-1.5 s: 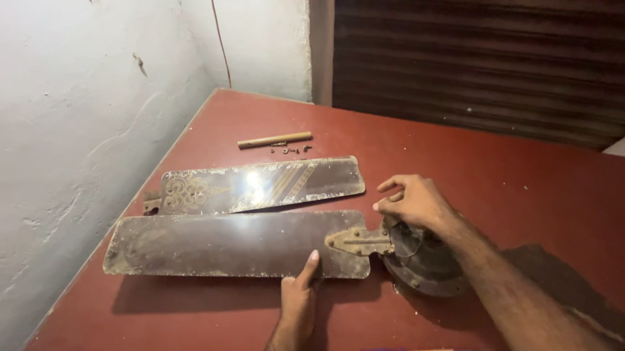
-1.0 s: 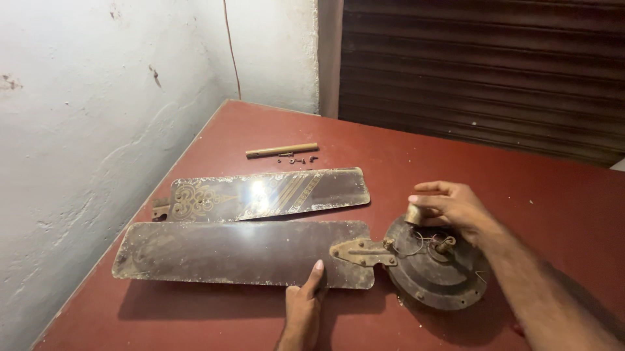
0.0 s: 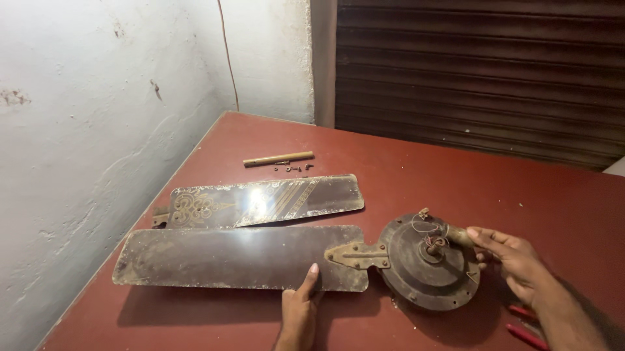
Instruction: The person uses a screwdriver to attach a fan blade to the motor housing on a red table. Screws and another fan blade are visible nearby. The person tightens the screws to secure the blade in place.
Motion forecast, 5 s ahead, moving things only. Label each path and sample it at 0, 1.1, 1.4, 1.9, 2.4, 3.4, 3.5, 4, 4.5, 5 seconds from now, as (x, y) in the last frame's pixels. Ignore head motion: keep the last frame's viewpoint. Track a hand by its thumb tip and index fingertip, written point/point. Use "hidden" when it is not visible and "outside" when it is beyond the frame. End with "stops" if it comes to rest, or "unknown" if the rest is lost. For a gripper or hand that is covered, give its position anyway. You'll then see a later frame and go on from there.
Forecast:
purple-handled screwdriver: hidden hidden outside outside (392, 345) (424, 230) (424, 229) (419, 231) (410, 235) (407, 234)
left hand: (312, 268)/(325, 270) (313, 266)/(321, 265) (313, 266)/(320, 264) (312, 267)/(320, 267) (314, 270)/(324, 272) (355, 270)/(356, 268) (355, 269)/(358, 271) (353, 269)/(357, 269) (354, 268)/(359, 269) (352, 267)/(357, 263)
right hand: (475, 236)/(468, 238) (490, 244)/(491, 249) (458, 296)/(459, 292) outside outside/(372, 331) (439, 217)/(446, 191) (438, 217)/(446, 190) (432, 218)/(432, 193) (420, 222)/(416, 198) (426, 203)/(416, 212)

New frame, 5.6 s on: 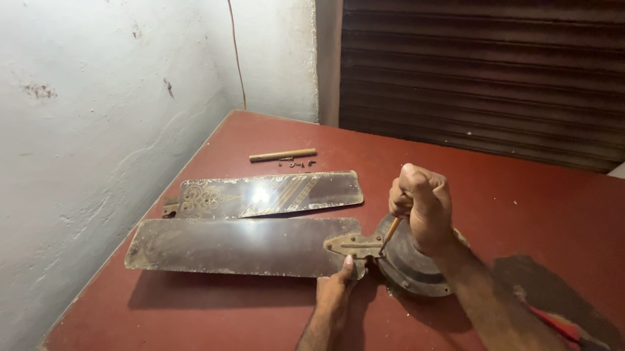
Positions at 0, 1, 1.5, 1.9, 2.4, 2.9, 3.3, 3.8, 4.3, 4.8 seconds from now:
right hand: (412, 170)/(420, 199) (409, 185)/(428, 204) (418, 174)/(409, 188) (410, 180)/(408, 187) (390, 187)/(403, 179) (400, 186)/(407, 177) (400, 191)/(399, 181) (400, 191)/(401, 178) (404, 185)/(408, 177) (399, 191)/(396, 178)

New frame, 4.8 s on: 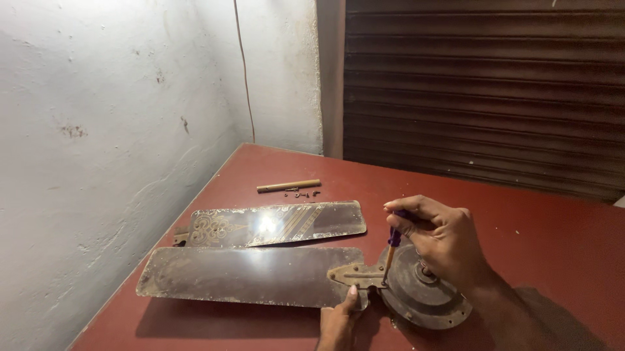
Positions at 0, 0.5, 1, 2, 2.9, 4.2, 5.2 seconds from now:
left hand: (353, 289)/(349, 279) (353, 289)/(353, 282) (354, 288)/(351, 280) (355, 288)/(358, 287) (354, 287)/(354, 283) (355, 288)/(357, 288) (357, 284)/(358, 270)
right hand: (393, 223)/(389, 211) (403, 219)/(402, 207) (404, 223)/(403, 211) (403, 225)/(402, 214) (402, 226)/(403, 214) (397, 227)/(398, 215) (390, 217)/(396, 214)

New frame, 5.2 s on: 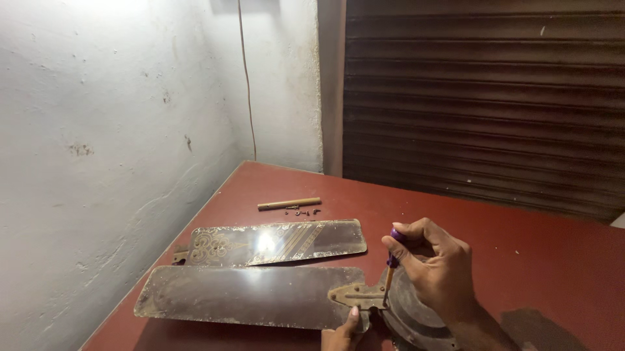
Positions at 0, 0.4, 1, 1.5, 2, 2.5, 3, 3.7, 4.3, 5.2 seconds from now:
left hand: (357, 307)/(358, 292) (355, 308)/(356, 293) (354, 306)/(356, 292) (354, 305)/(354, 292) (354, 306)/(357, 293) (355, 306)/(356, 293) (354, 310)/(352, 301) (357, 311)/(363, 312) (356, 309)/(359, 311) (354, 309)/(352, 306)
right hand: (390, 240)/(396, 237) (387, 244)/(390, 236) (379, 249)/(381, 230) (385, 239)/(392, 232) (383, 242)/(385, 234) (394, 228)/(395, 222) (421, 228)/(411, 235) (396, 228)/(396, 243) (416, 226)/(402, 248) (406, 221)/(391, 237)

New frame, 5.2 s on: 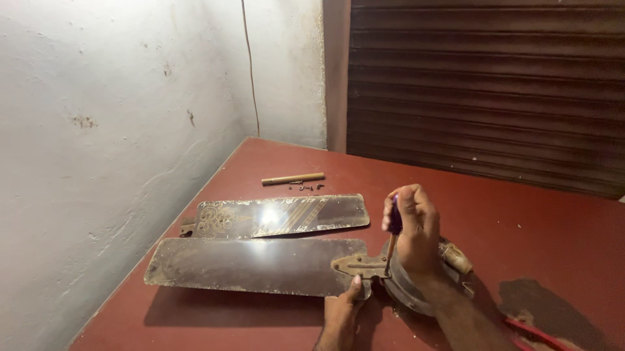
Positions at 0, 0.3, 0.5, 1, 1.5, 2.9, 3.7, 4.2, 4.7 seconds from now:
left hand: (357, 278)/(355, 276) (359, 282)/(363, 286) (358, 282)/(358, 281) (359, 282)/(362, 287) (358, 284)/(361, 288) (358, 282)/(360, 283) stops
right hand: (411, 190)/(395, 206) (412, 194)/(402, 218) (399, 201)/(400, 228) (401, 195)/(391, 213) (406, 195)/(404, 220) (428, 192)/(421, 218) (409, 190)/(398, 207) (412, 198)/(409, 222) (416, 193)/(425, 222)

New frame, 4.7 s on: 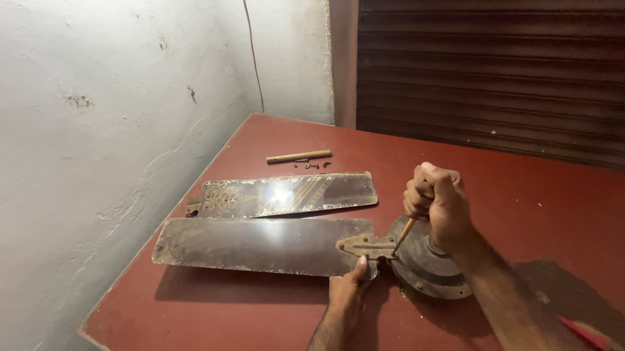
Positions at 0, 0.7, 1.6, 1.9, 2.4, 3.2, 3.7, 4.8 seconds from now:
purple-handled screwdriver: (413, 216) (408, 211) (411, 210) (401, 213) (408, 210) (404, 211) (413, 207) (398, 209)
right hand: (429, 166)/(438, 197) (429, 162)/(411, 178) (425, 161)/(426, 195) (411, 170)/(409, 193) (437, 167)/(414, 181) (424, 162)/(411, 181) (443, 164)/(417, 175) (410, 165)/(394, 180)

